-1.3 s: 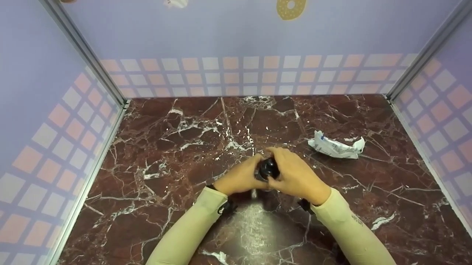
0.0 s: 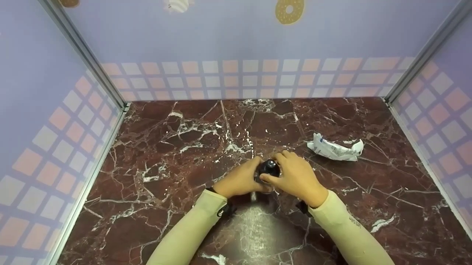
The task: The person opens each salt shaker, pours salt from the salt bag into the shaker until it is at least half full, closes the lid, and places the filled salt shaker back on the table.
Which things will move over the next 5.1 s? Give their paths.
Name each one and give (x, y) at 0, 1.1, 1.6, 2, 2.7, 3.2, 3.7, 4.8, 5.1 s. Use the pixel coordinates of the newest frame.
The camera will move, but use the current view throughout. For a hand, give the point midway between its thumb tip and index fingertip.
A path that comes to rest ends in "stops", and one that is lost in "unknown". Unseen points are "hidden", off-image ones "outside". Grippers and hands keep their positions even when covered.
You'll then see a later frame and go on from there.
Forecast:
black shaker lid: (270, 169) (272, 168) (271, 169) (269, 168) (330, 171) (341, 173) (349, 171) stops
white salt bag: (334, 149) (334, 149) (334, 149) (334, 149) (334, 149) (334, 149) (330, 148) (323, 146) (320, 147)
right hand: (264, 165) (266, 168) (264, 167) (265, 165) (327, 168) (341, 170) (333, 143) (322, 139) (319, 138)

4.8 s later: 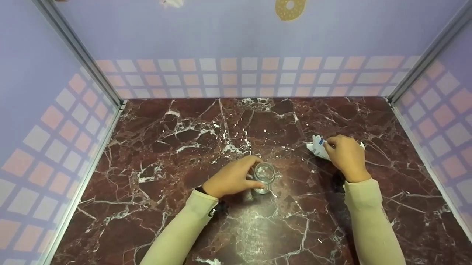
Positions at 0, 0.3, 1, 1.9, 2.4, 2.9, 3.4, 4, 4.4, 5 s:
clear glass salt shaker: (263, 177) (263, 177) (264, 179) (267, 189) stops
white salt bag: (323, 149) (320, 149) (302, 155) (286, 172) (277, 185) (282, 176) (284, 173) (290, 164) (302, 156) (306, 157)
left hand: (261, 173) (261, 172) (262, 172) (279, 150) (277, 164) (278, 160) (279, 158) (275, 156) (276, 157) (278, 164)
right hand: (321, 141) (319, 140) (302, 139) (285, 151) (282, 165) (290, 159) (304, 165) (310, 162) (324, 142) (328, 138)

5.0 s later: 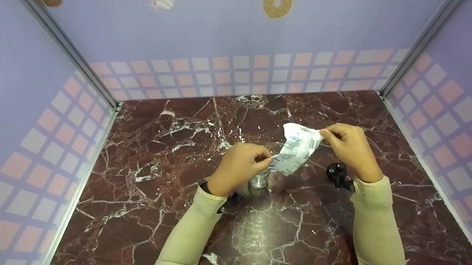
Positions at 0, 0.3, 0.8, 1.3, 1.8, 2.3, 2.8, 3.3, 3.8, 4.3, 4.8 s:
white salt bag: (296, 149) (295, 149) (295, 147) (295, 144) (295, 143) (292, 140) stops
right hand: (318, 131) (316, 130) (318, 128) (319, 127) (321, 125) (316, 118) stops

